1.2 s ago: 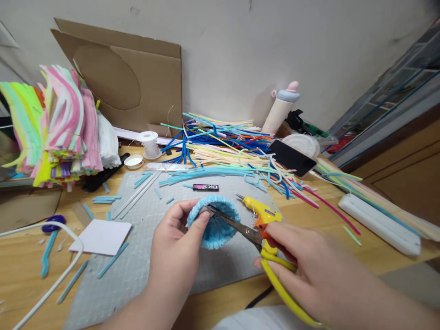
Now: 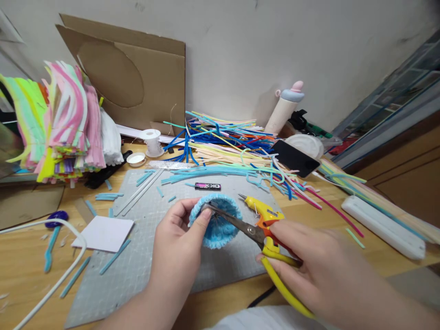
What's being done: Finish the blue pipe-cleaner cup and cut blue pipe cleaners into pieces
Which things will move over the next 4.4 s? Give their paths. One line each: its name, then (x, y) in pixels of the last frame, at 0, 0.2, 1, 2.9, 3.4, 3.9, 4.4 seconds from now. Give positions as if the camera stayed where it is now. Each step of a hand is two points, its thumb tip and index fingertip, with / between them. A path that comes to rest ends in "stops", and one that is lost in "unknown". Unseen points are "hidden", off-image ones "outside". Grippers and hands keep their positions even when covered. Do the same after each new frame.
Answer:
blue pipe-cleaner cup: (216, 222) (216, 221) (215, 222) (215, 220) (222, 225) (231, 248) (221, 222)
yellow and orange scissors: (266, 242) (268, 241) (268, 241) (295, 242) (272, 186) (277, 190) (277, 190)
left hand: (214, 206)/(206, 203) (213, 205)/(205, 202) (214, 205)/(204, 202) (214, 205)/(206, 204) (220, 210)/(212, 208) (224, 223)/(214, 217) (211, 210)/(204, 207)
right hand: (269, 256)/(276, 255) (270, 254)/(276, 254) (270, 253)/(275, 251) (294, 254)/(304, 281) (277, 184)/(272, 180) (205, 195)/(204, 196) (222, 242)/(217, 210)

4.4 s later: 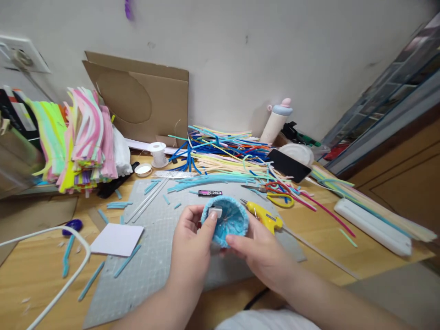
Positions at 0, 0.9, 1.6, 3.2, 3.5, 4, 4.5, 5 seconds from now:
blue pipe-cleaner cup: (225, 221) (252, 223) (244, 222) (227, 249) (237, 256) (237, 256) (230, 253) (231, 222)
black utility knife: (118, 181) (118, 181) (118, 181) (121, 183) (154, 191) (240, 211) (260, 214) (267, 222)
left hand: (216, 211)/(209, 210) (227, 230)/(237, 219) (235, 220)/(231, 217) (125, 190)/(111, 195) unknown
right hand: (227, 236)/(221, 211) (239, 218)/(241, 211) (238, 219)/(239, 208) (226, 237)/(222, 215) (241, 235)/(235, 223) (239, 222)/(228, 213) (262, 224)/(250, 220) (270, 234)/(260, 228)

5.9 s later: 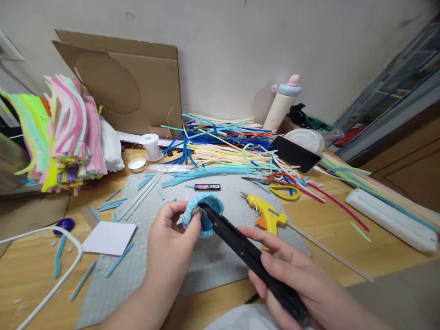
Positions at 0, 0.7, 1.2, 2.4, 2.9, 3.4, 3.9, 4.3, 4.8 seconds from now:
blue pipe-cleaner cup: (203, 214) (203, 209) (203, 208) (205, 210) (207, 225) (209, 231) (210, 233) (210, 229) (213, 230)
black utility knife: (253, 259) (241, 272) (235, 278) (234, 289) (259, 246) (252, 242) (250, 243) (248, 246) (253, 244)
left hand: (200, 211)/(192, 207) (200, 210)/(190, 209) (200, 212)/(192, 210) (201, 214)/(195, 210) (203, 209)/(194, 207) (207, 216)/(198, 215) stops
right hand: (260, 253)/(238, 229) (243, 259)/(228, 242) (240, 267)/(221, 247) (230, 260)/(215, 244) (266, 269)/(252, 224) (274, 269)/(250, 241) (273, 270)/(249, 243) (278, 275)/(246, 247) (283, 271)/(255, 244)

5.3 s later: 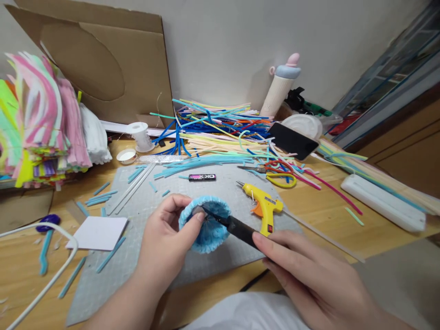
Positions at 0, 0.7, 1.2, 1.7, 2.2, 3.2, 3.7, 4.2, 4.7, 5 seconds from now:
blue pipe-cleaner cup: (206, 225) (206, 225) (209, 225) (210, 225) (208, 222) (218, 235) (221, 218) (230, 213) (229, 216) (228, 217)
black utility knife: (252, 237) (251, 238) (253, 236) (255, 237) (270, 242) (215, 187) stops
left hand: (201, 212)/(194, 209) (203, 213)/(194, 210) (208, 212)/(198, 211) (210, 212)/(200, 213) (208, 209)/(198, 210) (213, 217)/(200, 213) (212, 216)/(198, 216) (203, 222)/(211, 214) (200, 223)/(207, 216) (201, 223)/(207, 219)
right hand: (283, 263)/(253, 240) (285, 265)/(252, 240) (278, 261)/(250, 236) (276, 257)/(249, 233) (278, 259)/(258, 228) (233, 212)/(224, 192) (219, 217)/(220, 208) (218, 213)/(223, 200) (217, 215)/(221, 204) (221, 221)/(221, 206)

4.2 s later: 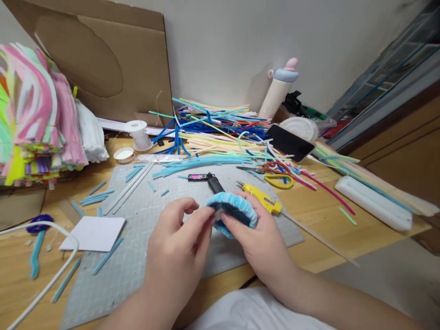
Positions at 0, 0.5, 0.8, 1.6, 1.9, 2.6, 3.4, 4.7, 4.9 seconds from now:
blue pipe-cleaner cup: (232, 213) (231, 215) (230, 217) (234, 220) (239, 219) (221, 213) (219, 216) (214, 229) (208, 217)
left hand: (205, 221)/(213, 213) (202, 223)/(209, 216) (203, 223)/(209, 219) (208, 232)/(216, 229) (193, 218)/(198, 218) (206, 220)/(206, 209) (203, 219)/(204, 213) (209, 222)/(206, 210) (203, 219)/(204, 206)
right hand: (220, 212)/(225, 200) (219, 215)/(223, 204) (222, 221)/(223, 205) (223, 218)/(226, 206) (232, 216)/(231, 206) (232, 211)/(223, 196) (229, 216)/(221, 200) (216, 218)/(215, 194) (213, 216)/(218, 190)

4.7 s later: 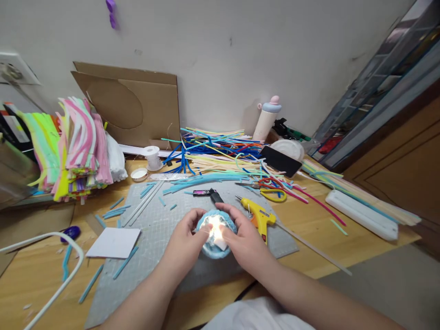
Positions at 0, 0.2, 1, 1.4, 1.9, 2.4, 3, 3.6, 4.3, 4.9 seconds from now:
blue pipe-cleaner cup: (217, 234) (212, 224) (213, 229) (213, 230) (215, 230) (212, 230) (213, 231) (216, 234) (217, 238) (220, 238)
left hand: (213, 228)/(210, 219) (208, 226)/(208, 216) (212, 224)/(210, 227) (211, 223)/(210, 223) (208, 233)/(213, 222) (212, 232)/(215, 225) (215, 231)/(215, 232) (216, 225)/(214, 221) (217, 226)/(215, 223) (207, 233)/(218, 225)
right hand: (218, 224)/(217, 205) (216, 222)/(219, 202) (217, 226)/(214, 216) (216, 227)/(215, 212) (220, 228)/(220, 209) (216, 229)/(218, 211) (228, 219)/(224, 216) (218, 224)/(218, 213) (219, 225)/(219, 213) (225, 225)/(226, 207)

